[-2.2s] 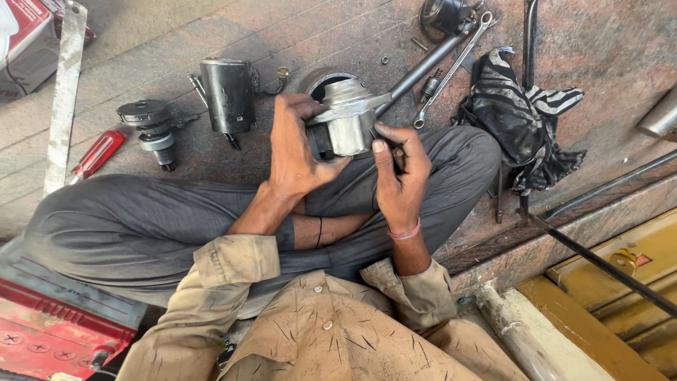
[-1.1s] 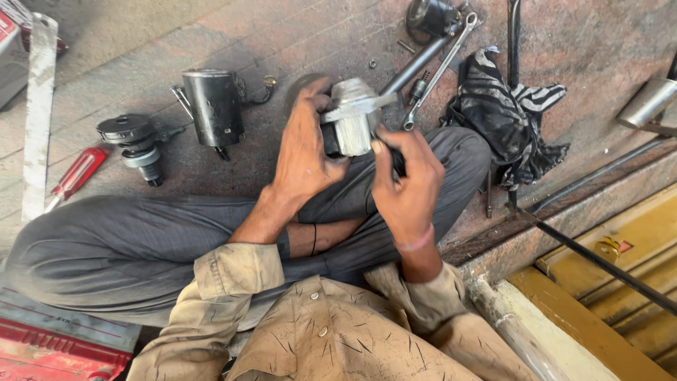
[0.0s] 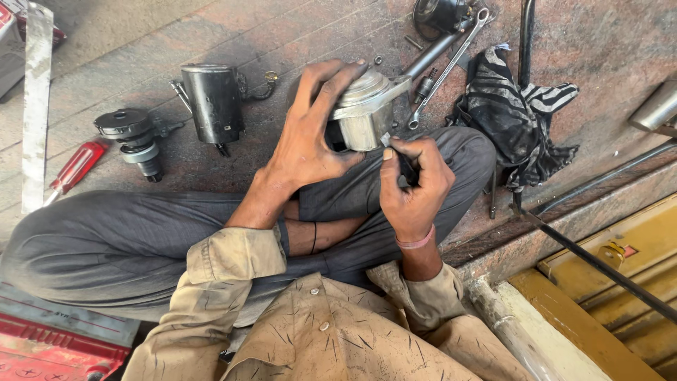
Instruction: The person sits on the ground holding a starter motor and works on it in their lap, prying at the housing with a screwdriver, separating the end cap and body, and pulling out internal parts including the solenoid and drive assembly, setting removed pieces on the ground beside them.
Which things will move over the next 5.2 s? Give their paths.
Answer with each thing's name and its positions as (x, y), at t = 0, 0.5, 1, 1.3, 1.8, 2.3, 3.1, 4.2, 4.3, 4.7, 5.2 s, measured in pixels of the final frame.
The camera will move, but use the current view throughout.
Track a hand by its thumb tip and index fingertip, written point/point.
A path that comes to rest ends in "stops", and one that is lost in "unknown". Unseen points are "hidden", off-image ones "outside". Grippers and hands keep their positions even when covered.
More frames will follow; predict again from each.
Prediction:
silver starter motor housing: (364, 111) (363, 105) (365, 107) (366, 108) (366, 103) (367, 102) (366, 99) stops
small black-handled scraping tool: (401, 159) (385, 158) (380, 155) (380, 165) (383, 156) (383, 161) (382, 147) (383, 148) (383, 136) (380, 151) (382, 133)
left hand: (360, 154)/(360, 68) (353, 136)/(356, 59) (357, 135)/(362, 66) (357, 134)/(364, 64) (361, 133)/(362, 58) (354, 134)/(364, 60) (357, 128)/(368, 58) (355, 126)/(368, 58) (359, 120)/(372, 55) (351, 125)/(370, 58) (356, 121)/(372, 56)
right hand: (389, 149)/(397, 149) (375, 146)/(383, 143) (371, 137)/(379, 141) (373, 145)/(379, 147) (372, 143)/(381, 145) (374, 141)/(381, 145) (373, 134)/(381, 140) (374, 128)/(381, 133) (375, 125)/(382, 128) stops

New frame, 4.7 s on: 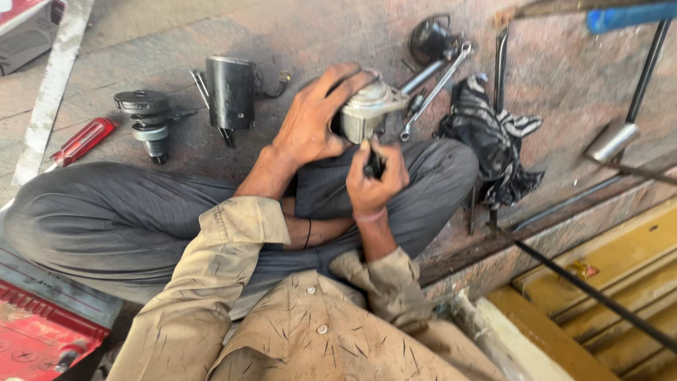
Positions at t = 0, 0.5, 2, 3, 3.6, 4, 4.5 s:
small black-handled scraping tool: (373, 160) (376, 144) (381, 158) (373, 163) (373, 158) (373, 164) (376, 154)
left hand: (348, 135)/(371, 74) (353, 131)/(373, 73) (368, 142)/(371, 76) (362, 142)/(369, 79) stops

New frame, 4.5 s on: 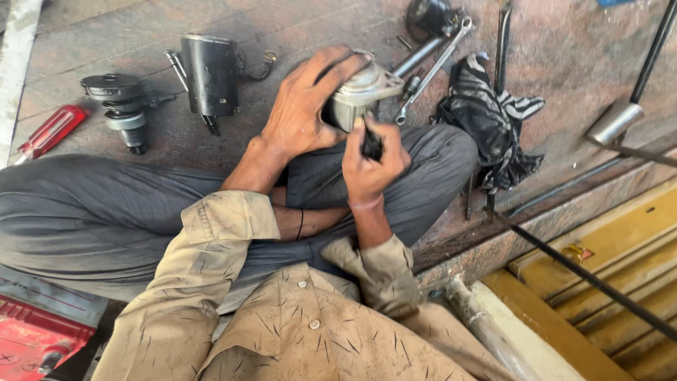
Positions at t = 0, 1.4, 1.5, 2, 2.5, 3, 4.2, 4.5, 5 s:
silver starter motor housing: (359, 94) (351, 105) (349, 105) (346, 109) (353, 110) (349, 119) (351, 105) (351, 100) (350, 94)
small black-handled scraping tool: (370, 139) (386, 128) (383, 133) (380, 137) (390, 134) (395, 148) (397, 125) (398, 129) (393, 109)
left hand: (357, 122)/(361, 60) (348, 139)/(357, 61) (341, 146)/(359, 62) (338, 148)/(352, 67) (353, 149)/(353, 66) (354, 157)/(349, 77) (366, 140)/(349, 62) (365, 134)/(348, 60) (362, 131)/(349, 56)
right hand: (361, 126)/(368, 130) (376, 115)/(379, 117) (370, 120)/(375, 121) (365, 124)/(375, 130) (375, 116)/(384, 126) (375, 129)/(383, 135) (380, 116)/(389, 115) (381, 119)/(386, 112) (379, 104)/(385, 99)

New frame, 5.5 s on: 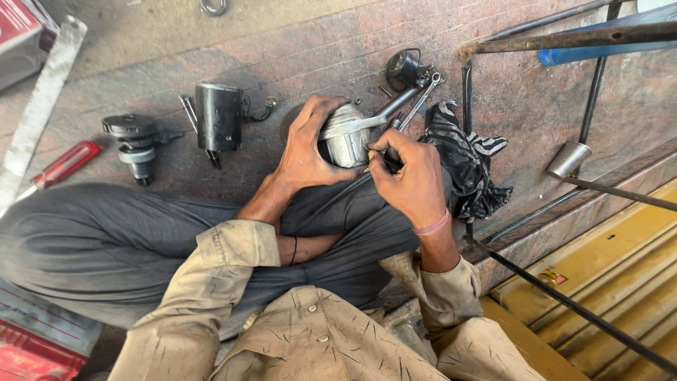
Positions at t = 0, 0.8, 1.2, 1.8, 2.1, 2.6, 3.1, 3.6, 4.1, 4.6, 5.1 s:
silver starter motor housing: (345, 135) (343, 131) (341, 128) (342, 120) (337, 116) (340, 114) (339, 112) (339, 112) (337, 111) (334, 112) (334, 117)
small black-handled scraping tool: (388, 158) (378, 144) (375, 136) (377, 146) (369, 126) (373, 137) (371, 137) (369, 132) (367, 125) (364, 112) (364, 121)
left hand: (355, 166)/(344, 102) (355, 162)/(343, 97) (352, 159)/(339, 91) (350, 148)/(338, 87) (346, 144)/(335, 83) (348, 141)/(338, 81) (347, 138)/(336, 80) (343, 138)/(336, 80) (344, 141)/(336, 80) (344, 139)/(332, 77) (343, 145)/(336, 84)
right hand: (371, 152)/(376, 148) (366, 140)/(371, 137) (361, 133)/(369, 130) (364, 144)/(370, 137) (355, 123)/(363, 120) (361, 136)/(369, 132) (361, 135)/(367, 129) (359, 131)/(365, 126) (356, 120)/(363, 118) (353, 111)/(362, 108) (353, 118)/(363, 114)

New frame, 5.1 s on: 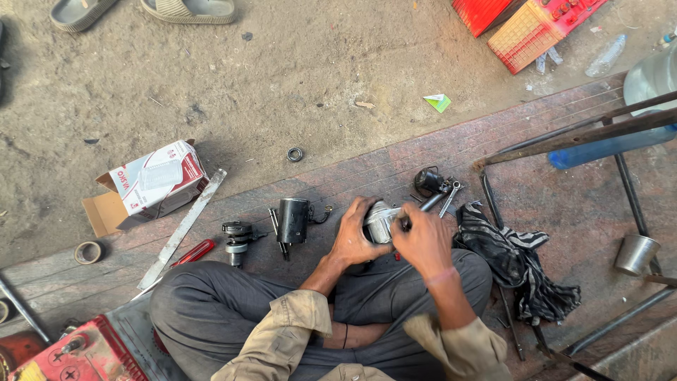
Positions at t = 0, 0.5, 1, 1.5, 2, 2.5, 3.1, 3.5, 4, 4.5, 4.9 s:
silver starter motor housing: (379, 223) (383, 225) (378, 227) (378, 232) (386, 237) (384, 234) (389, 232) (387, 230) (387, 228) (382, 230) (378, 235)
small black-handled scraping tool: (404, 224) (408, 240) (401, 229) (401, 239) (421, 260) (411, 240) (418, 245) (435, 246) (422, 249) (423, 253) (404, 261)
left hand: (389, 246)/(379, 198) (390, 247)/(378, 201) (386, 249)/(375, 203) (388, 255)/(373, 207) (398, 263)/(382, 208) (397, 259)/(381, 207) (401, 255)/(382, 204) (399, 255)/(378, 205) (399, 257)/(374, 202) (378, 265)/(380, 200) (374, 266)/(381, 213)
right hand: (394, 222)/(402, 219) (396, 237)/(406, 234) (392, 231)/(404, 223) (389, 233)/(396, 228) (405, 251)/(411, 248) (400, 236)/(406, 233) (405, 240)/(410, 237) (420, 245)/(420, 237) (412, 246)/(412, 236) (410, 248)/(411, 240) (395, 257)/(397, 251)

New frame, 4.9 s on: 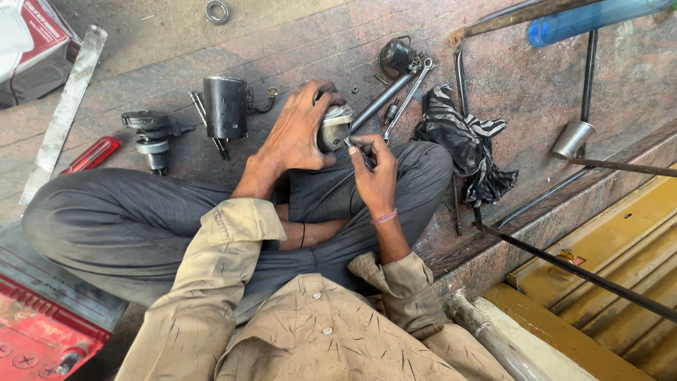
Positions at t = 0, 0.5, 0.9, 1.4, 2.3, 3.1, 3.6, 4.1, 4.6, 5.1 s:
small black-handled scraping tool: (362, 155) (355, 167) (350, 151) (345, 159) (343, 155) (346, 152) stops
right hand: (352, 151)/(354, 144) (343, 154)/(347, 152) (340, 145)/(346, 144) (335, 146)/(338, 142) (334, 143)/(340, 140) (336, 139)/(342, 139) stops

